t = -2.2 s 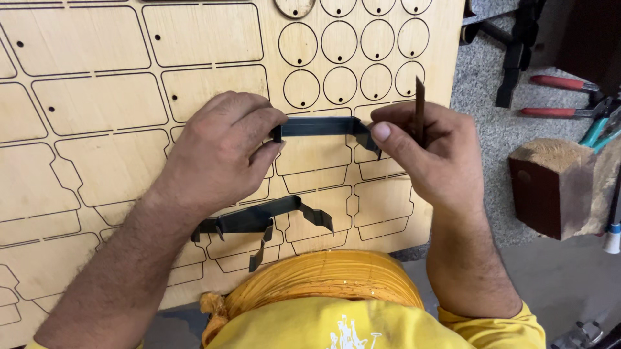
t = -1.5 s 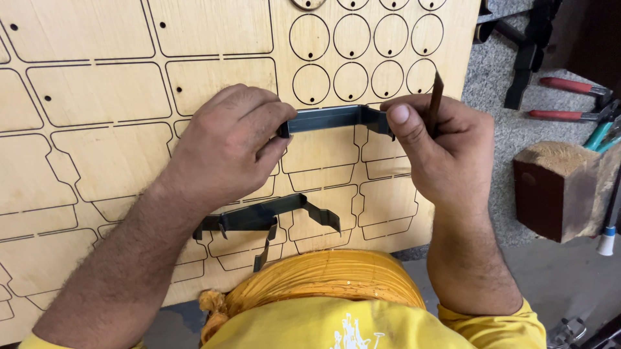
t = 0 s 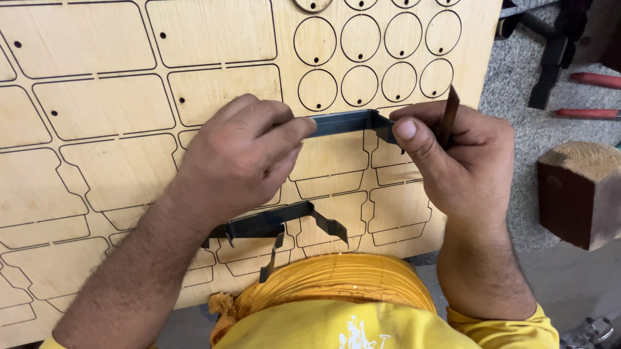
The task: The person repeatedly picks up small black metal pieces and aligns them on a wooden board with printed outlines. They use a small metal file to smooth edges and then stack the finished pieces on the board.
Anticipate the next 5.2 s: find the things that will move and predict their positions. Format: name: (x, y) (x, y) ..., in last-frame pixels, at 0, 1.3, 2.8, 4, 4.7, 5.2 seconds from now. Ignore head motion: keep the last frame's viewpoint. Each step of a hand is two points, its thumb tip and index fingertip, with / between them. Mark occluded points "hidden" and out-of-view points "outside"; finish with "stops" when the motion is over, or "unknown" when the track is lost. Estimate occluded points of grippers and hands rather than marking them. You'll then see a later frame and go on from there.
bent black metal strip: (347, 122) (347, 123) (352, 115) (298, 214) stops
bent black metal strip: (549, 37) (549, 37) (549, 37) (515, 53) (353, 118) (357, 124)
small flat metal file: (448, 116) (505, 162) (340, 142) (578, 150) (455, 105) (468, 125)
left hand: (298, 143)/(306, 122) (297, 140)/(312, 123) (294, 136)/(313, 117) (241, 184)/(242, 156) (311, 140)/(310, 116) (311, 150)/(307, 120)
right hand: (402, 123)/(400, 115) (450, 178)/(448, 147) (375, 181)/(341, 131) (530, 134)/(535, 135) (416, 114)/(417, 107) (428, 120)/(431, 115)

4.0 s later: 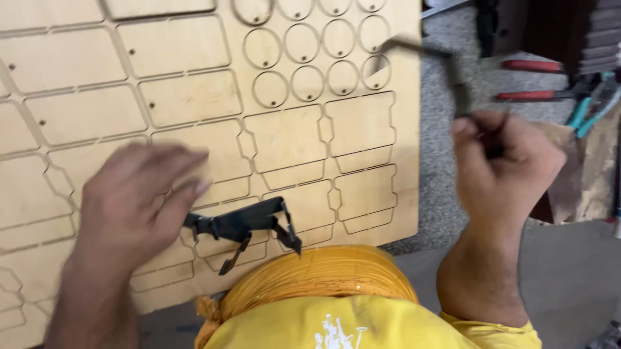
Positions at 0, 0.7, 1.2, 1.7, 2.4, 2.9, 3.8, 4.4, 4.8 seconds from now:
bent black metal strip: (435, 54) (301, 123) (304, 126) (305, 124) (308, 125) (306, 131) (376, 118) (475, 128) (475, 128)
bent black metal strip: hidden (488, 28) (488, 28) (488, 28) (488, 28) (488, 28) (488, 28) (488, 28) (491, 46)
small flat metal file: (501, 131) (387, 102) (400, 118) (401, 119) (385, 172) (398, 163) (432, 163) (505, 59) (452, 82)
left hand: (208, 187)/(205, 161) (271, 145)/(268, 124) (271, 153)/(262, 126) (275, 157)/(262, 125) (271, 160)/(262, 128) (228, 151)/(252, 108) (233, 134)/(240, 101) stops
right hand: (461, 121)/(466, 122) (356, 113)/(357, 107) (367, 117)/(369, 113) (366, 117)/(369, 109) (357, 158)/(366, 152) (358, 184)/(366, 154) (411, 152)/(419, 146) (484, 61)/(505, 61) (502, 103)/(502, 107)

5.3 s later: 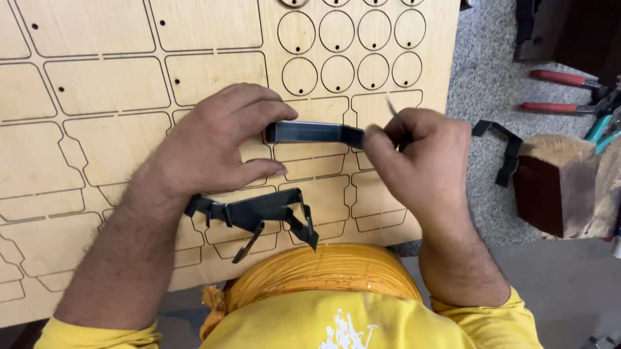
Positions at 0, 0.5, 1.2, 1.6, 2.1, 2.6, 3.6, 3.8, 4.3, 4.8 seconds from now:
bent black metal strip: (318, 133) (320, 132) (322, 115) (322, 115) (321, 115) (326, 115) stops
small flat metal file: (398, 118) (416, 160) (428, 134) (427, 133) (427, 137) (425, 137) (369, 185) (331, 149) (322, 122) (320, 119)
left hand: (280, 170)/(288, 117) (280, 154)/(283, 122) (282, 142)/(281, 116) (286, 146)/(284, 107) (292, 145)/(286, 98) (295, 133)/(291, 119) (290, 131)/(295, 116) (291, 132)/(296, 117) stops
right hand: (378, 133)/(389, 143) (361, 183)/(375, 117) (379, 140)/(384, 106) (376, 139)/(383, 106) (376, 140)/(383, 108) (374, 139)/(381, 108) (376, 184)/(368, 159) (354, 167)/(335, 139) (349, 163)/(326, 114) (349, 165)/(326, 111)

